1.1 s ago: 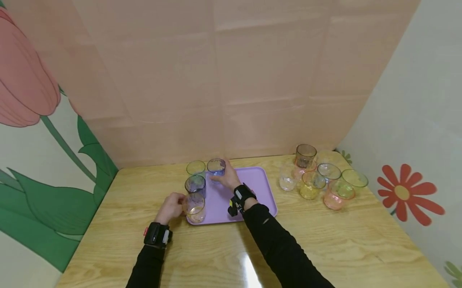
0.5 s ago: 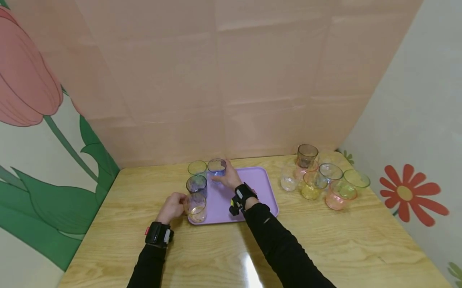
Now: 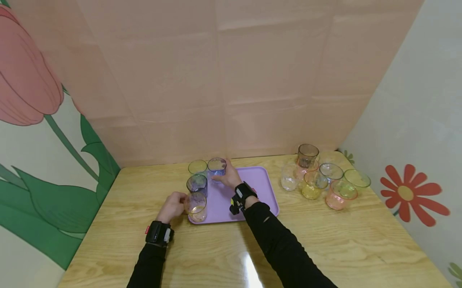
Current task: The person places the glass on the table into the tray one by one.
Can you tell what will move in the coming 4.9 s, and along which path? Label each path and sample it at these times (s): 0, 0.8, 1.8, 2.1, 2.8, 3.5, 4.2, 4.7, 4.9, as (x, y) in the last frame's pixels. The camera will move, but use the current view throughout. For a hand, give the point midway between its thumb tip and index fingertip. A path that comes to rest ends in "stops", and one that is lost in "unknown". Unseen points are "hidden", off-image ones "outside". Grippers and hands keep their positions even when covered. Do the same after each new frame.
right hand: (229, 169) (230, 171) (249, 166) (260, 164) (300, 165) (347, 172) (353, 186) (353, 191) (352, 192)

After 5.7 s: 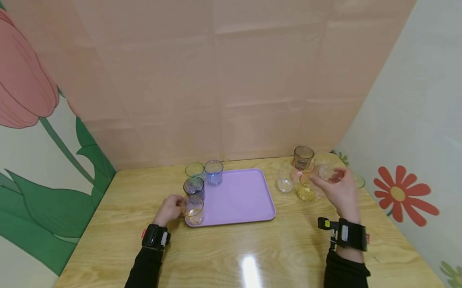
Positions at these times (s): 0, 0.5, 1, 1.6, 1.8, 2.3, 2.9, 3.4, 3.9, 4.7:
pink tinted glass: (325, 180) (293, 176) (263, 179) (236, 179) (232, 181) (220, 185) (216, 185) stops
right hand: (336, 172) (301, 170) (268, 175) (242, 175) (238, 177) (228, 181) (225, 183) (225, 186) (225, 187) (234, 188)

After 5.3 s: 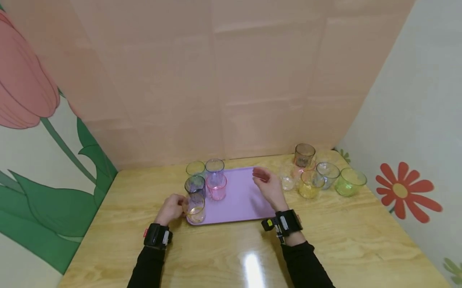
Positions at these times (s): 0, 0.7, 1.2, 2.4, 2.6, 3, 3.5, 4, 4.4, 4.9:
yellow tinted glass: (310, 185) (310, 185) (306, 185) (307, 190) (308, 187) (312, 180) (305, 177) (291, 176) (270, 179) (250, 186)
right hand: (265, 173) (323, 167) (322, 173) (318, 184) (319, 180) (321, 171) (311, 169) (297, 169) (275, 175) (256, 182)

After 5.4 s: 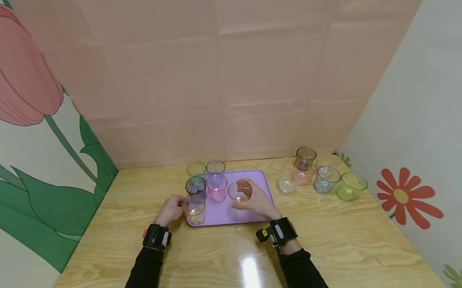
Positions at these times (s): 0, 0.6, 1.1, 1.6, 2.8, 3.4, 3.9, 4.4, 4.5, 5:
yellow tinted glass: (240, 196) (234, 202) (230, 205) (224, 207) (218, 207) stops
right hand: (246, 193) (242, 200) (239, 203) (236, 206) (229, 208) (234, 208) (249, 200) (268, 178) (274, 175) (297, 171)

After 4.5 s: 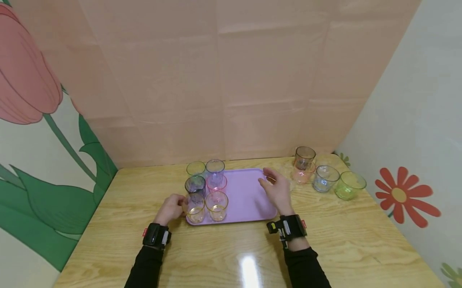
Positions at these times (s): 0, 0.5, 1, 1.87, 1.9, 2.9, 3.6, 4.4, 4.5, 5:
clear colorless glass: (287, 179) (287, 179) (288, 178) (284, 181) (284, 181) (257, 176) (242, 173) (235, 170) stops
right hand: (273, 174) (296, 171) (301, 174) (297, 175) (297, 175) (265, 169) (250, 167) (244, 166) stops

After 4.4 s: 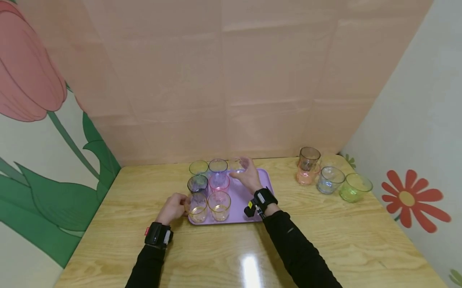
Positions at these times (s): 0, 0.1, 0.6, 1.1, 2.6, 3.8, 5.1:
right hand: (247, 166) (247, 166) (248, 168) (248, 169) (274, 167) (323, 164) (373, 181)

